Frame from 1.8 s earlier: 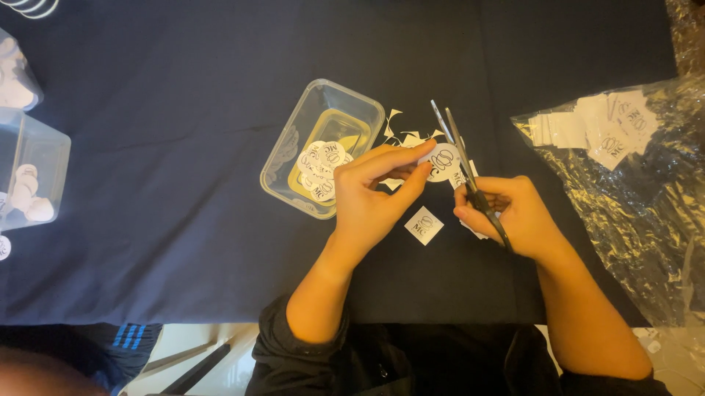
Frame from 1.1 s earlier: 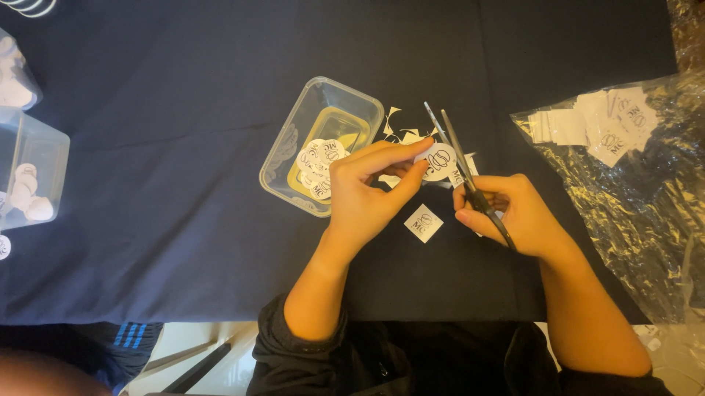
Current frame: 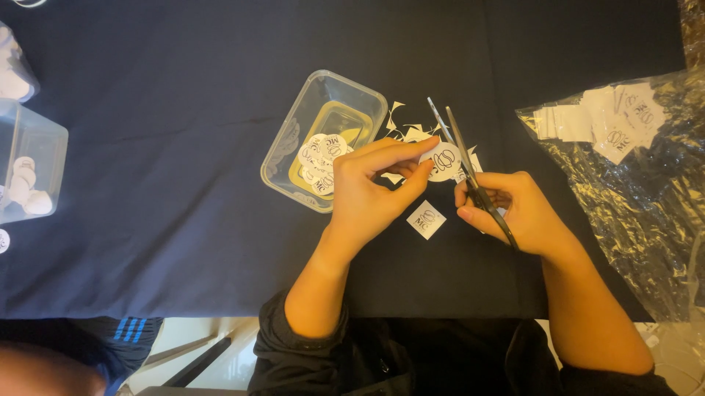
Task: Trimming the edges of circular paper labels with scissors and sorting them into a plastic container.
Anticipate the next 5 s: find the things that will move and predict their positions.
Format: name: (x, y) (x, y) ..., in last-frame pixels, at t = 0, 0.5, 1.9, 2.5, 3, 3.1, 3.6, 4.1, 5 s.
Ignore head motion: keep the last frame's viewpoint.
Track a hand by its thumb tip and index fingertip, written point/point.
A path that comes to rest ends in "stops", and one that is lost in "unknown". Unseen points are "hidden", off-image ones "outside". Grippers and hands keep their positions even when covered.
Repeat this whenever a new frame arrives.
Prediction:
black-handled scissors: (471, 180) (471, 180) (473, 156) (462, 164) (412, 209) (414, 208) (447, 189) (512, 135) (520, 129)
round white paper label: (442, 162) (441, 161) (386, 116) (333, 135) hidden hidden hidden hidden hidden
square white paper label: (426, 220) (426, 220) (426, 220) (426, 220) (426, 220) (426, 220) (426, 220) (448, 179) (441, 165)
left hand: (431, 165)/(432, 138) (432, 166)/(433, 139) (379, 120)/(374, 100) (326, 130)/(331, 121) (324, 146)/(326, 137) (323, 146)/(323, 139) (323, 111)/(329, 101) (436, 154)/(432, 137) (438, 153)/(439, 147)
right hand: (456, 212)/(458, 205) (457, 211)/(463, 207) (458, 185)/(460, 187) (445, 195)/(464, 171) (422, 243)/(429, 195) (421, 240)/(430, 197) (442, 205)/(440, 185) (460, 171)/(477, 162) (480, 150)/(482, 159)

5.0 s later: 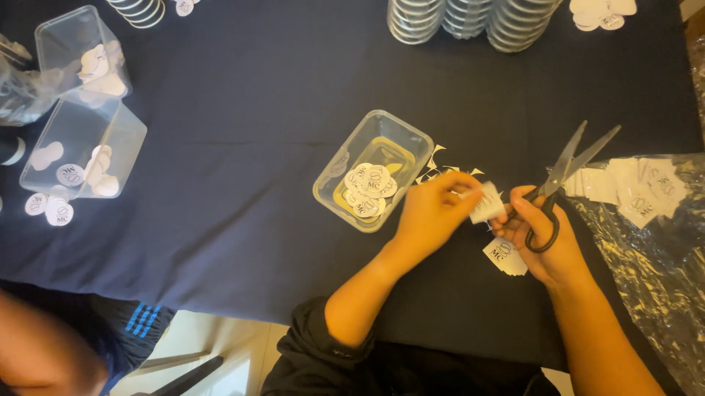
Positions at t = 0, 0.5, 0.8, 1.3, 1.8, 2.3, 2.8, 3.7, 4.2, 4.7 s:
black-handled scissors: (554, 185) (513, 202) (492, 210) (483, 219) (479, 220) (488, 210) (480, 214) (490, 214) (490, 220) (504, 204)
square white paper label: (486, 204) (477, 166) (474, 158) (461, 152) (451, 164) (453, 170) (459, 177) (455, 165) (457, 163) (461, 174)
left hand: (478, 195)/(479, 190) (457, 175)/(463, 162) (459, 172)/(455, 151) (447, 165)/(428, 139) (443, 168)/(431, 167) (454, 173)/(446, 155) (462, 180)/(457, 168) (453, 179)/(452, 178) (463, 181)/(457, 178) (459, 194)/(472, 183)
right hand: (515, 198)/(516, 207) (494, 215)/(479, 222) (479, 229)/(467, 233) (466, 242)/(461, 251) (464, 242)/(458, 255) (478, 225)/(467, 240) (464, 235)/(458, 247) (473, 234)/(467, 246) (476, 243)/(454, 221) (490, 223)/(465, 221)

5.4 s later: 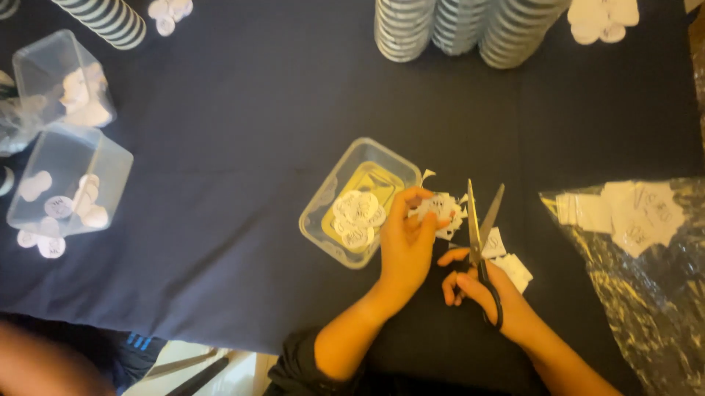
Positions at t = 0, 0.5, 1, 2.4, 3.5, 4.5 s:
black-handled scissors: (479, 252) (464, 257) (466, 250) (471, 249) (472, 256) (475, 257)
square white paper label: (437, 210) (436, 206) (443, 213) (456, 219) (462, 233) (464, 238)
left hand: (429, 215)/(432, 199) (436, 212)/(407, 189) (441, 215)/(420, 193) (457, 226)/(450, 211) (474, 243)/(453, 244) (475, 246)/(456, 250)
right hand: (457, 275)/(441, 265) (441, 283)/(434, 269) (443, 275)/(441, 262) (449, 275)/(448, 261) (445, 280)/(452, 276) (446, 274)/(456, 293)

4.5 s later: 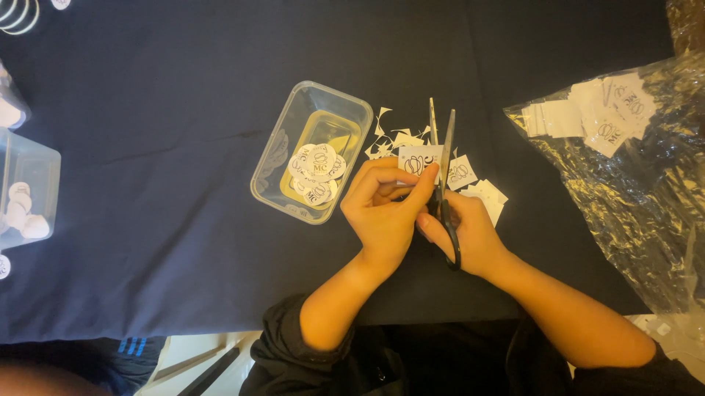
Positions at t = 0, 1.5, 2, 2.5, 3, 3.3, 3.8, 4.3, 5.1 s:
black-handled scissors: (441, 186) (444, 186) (444, 185) (446, 184) (452, 181) stops
left hand: (434, 170)/(415, 179) (429, 167)/(409, 170) (426, 165)/(407, 162) (426, 162)/(399, 139) (430, 168)/(410, 140) (430, 169)/(410, 139) (427, 166)/(408, 135) (429, 169)/(413, 135) (418, 160)/(396, 125)
right hand: (413, 211)/(428, 228) (423, 212)/(428, 215) (425, 212)/(430, 215) (426, 213)/(430, 215) (430, 209)/(431, 211) (433, 209)/(437, 209) (435, 210)/(439, 212) (440, 208)/(442, 212) (441, 211)/(447, 214)

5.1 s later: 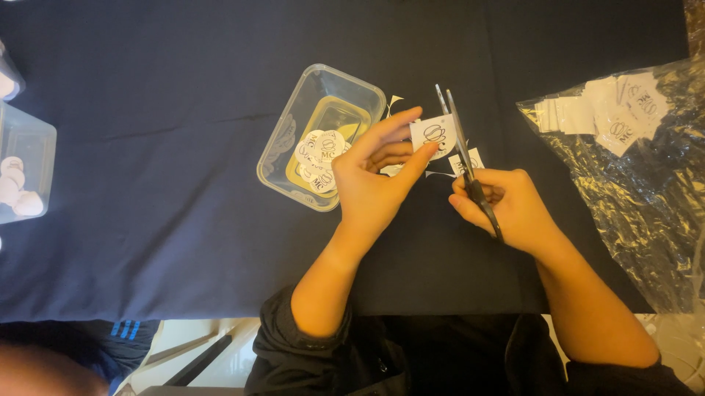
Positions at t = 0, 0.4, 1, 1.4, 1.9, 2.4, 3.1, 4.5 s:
left hand: (435, 145)/(415, 107) (439, 151)/(423, 116) (436, 149)/(420, 111) (439, 149)/(425, 112) (437, 150)/(427, 114) (436, 147)/(428, 112) (432, 143)/(421, 118) (431, 139)/(425, 119)

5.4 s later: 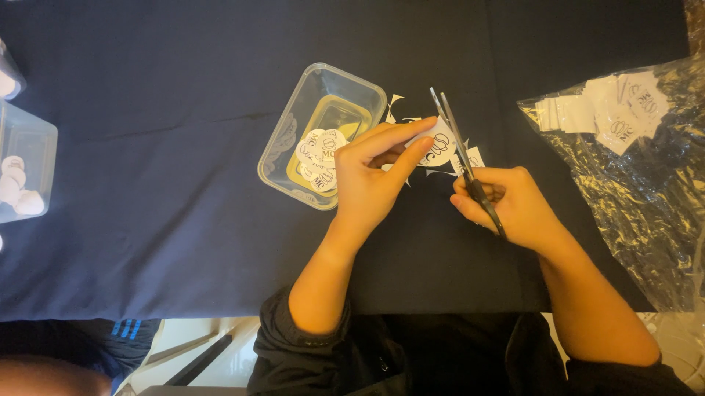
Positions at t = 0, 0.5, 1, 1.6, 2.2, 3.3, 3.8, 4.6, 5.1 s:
left hand: (432, 139)/(429, 117) (442, 152)/(429, 115) (437, 153)/(425, 114) (437, 155)/(427, 117) (436, 154)/(426, 114) (429, 144)/(419, 116) (431, 142)/(424, 124) (424, 138)/(422, 121) (438, 155)/(433, 122)

